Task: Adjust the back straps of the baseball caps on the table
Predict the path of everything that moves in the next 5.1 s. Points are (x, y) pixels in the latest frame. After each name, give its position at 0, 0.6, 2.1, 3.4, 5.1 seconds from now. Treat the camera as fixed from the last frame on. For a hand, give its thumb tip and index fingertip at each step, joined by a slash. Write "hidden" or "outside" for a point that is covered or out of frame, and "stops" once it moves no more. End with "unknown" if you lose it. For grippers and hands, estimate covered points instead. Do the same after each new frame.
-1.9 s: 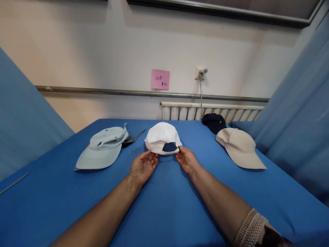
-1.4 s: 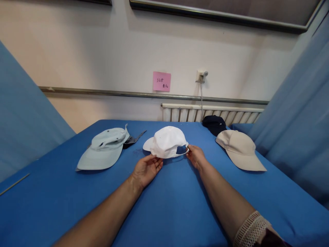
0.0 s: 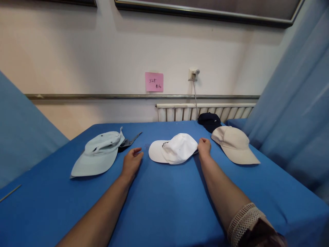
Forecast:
white CK baseball cap: (174, 149) (174, 149) (167, 148) (163, 151) (163, 161)
left hand: (145, 154)/(143, 149) (155, 147)/(151, 143) (160, 139)/(156, 140) (153, 140)/(151, 143) (160, 162)/(160, 155)
right hand: (200, 139)/(199, 138) (198, 144)/(196, 140) (178, 154)/(178, 149) (178, 153)/(179, 148) (174, 161)/(177, 152)

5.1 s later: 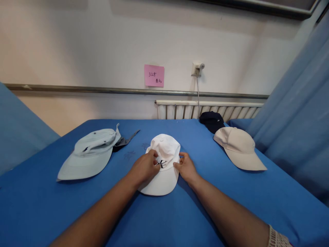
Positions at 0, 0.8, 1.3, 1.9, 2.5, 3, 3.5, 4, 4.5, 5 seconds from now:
white CK baseball cap: (162, 164) (166, 158) (164, 159) (160, 159) (159, 161) (165, 160) (171, 152) (167, 152) (165, 154) (173, 155)
left hand: (158, 165)/(158, 157) (156, 158)/(156, 154) (156, 157)/(155, 158) unknown
right hand: (174, 164)/(177, 154) (172, 162)/(170, 155) (170, 162)/(168, 158) (170, 160)/(172, 160) (171, 160)/(173, 160) (180, 153)/(181, 156) (185, 150)/(187, 151) (182, 151)/(184, 154) (180, 152)/(182, 154) (185, 151)/(185, 150)

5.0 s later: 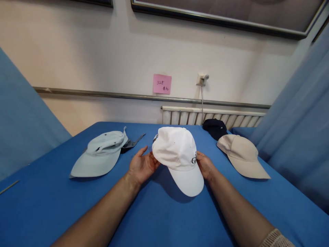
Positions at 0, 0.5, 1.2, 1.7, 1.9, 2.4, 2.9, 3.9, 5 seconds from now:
white CK baseball cap: (178, 158) (176, 162) (166, 152) (169, 157) (169, 157) (169, 159) (168, 160) (170, 161) (182, 159)
right hand: (190, 155)/(190, 153) (192, 154)/(192, 155) (188, 152)/(184, 155) (188, 151)/(190, 150) (185, 155)/(186, 152) (181, 155)/(185, 153) (185, 156)/(185, 158) (189, 155)/(188, 155) (194, 178)/(194, 181)

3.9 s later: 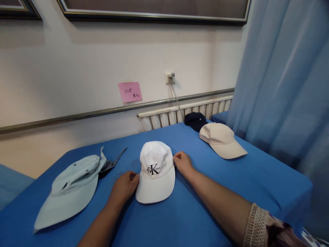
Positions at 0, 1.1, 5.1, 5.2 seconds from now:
white CK baseball cap: (156, 171) (163, 167) (178, 127) (178, 127)
left hand: (138, 175)/(137, 177) (149, 180)/(149, 182) (77, 222)/(72, 222) (70, 227)/(64, 229)
right hand: (174, 158)/(174, 158) (177, 184)/(180, 185) (166, 171)/(165, 168) (165, 171)/(165, 168)

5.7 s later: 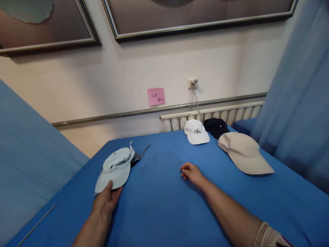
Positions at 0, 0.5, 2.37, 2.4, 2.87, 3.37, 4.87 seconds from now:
light blue baseball cap: (115, 169) (119, 162) (168, 178) (168, 177) (168, 168) (171, 165) (173, 163)
left hand: (114, 182)/(108, 180) (111, 175)/(111, 175) (164, 146)/(162, 147) (164, 146)/(162, 147) (159, 158)/(156, 155) (160, 164)/(163, 158) (168, 161)/(166, 153)
right hand: (181, 171)/(182, 170) (181, 172)/(181, 170) (183, 163)/(180, 164) (183, 164)/(181, 163) (186, 161)/(187, 159) (187, 165)/(187, 151) (187, 168)/(185, 165)

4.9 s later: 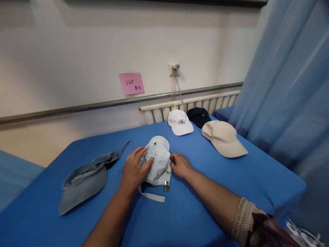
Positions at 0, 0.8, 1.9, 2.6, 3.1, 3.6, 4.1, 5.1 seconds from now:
light blue baseball cap: (157, 161) (152, 163) (157, 160) (162, 157) (162, 157) (160, 156) (160, 155) (156, 157)
left hand: (151, 161)/(148, 151) (140, 156)/(136, 151) (142, 157)/(139, 154) (147, 160)/(147, 157) (153, 164)/(152, 159) (144, 163)/(144, 165) (147, 161)/(146, 160) (158, 177)/(159, 176)
right hand: (172, 163)/(170, 160) (168, 164)/(166, 160) (170, 163)/(172, 160) (176, 155)/(175, 151) (170, 159)/(169, 149) (173, 154)/(172, 155) (172, 155)/(172, 156) (171, 173)/(172, 174)

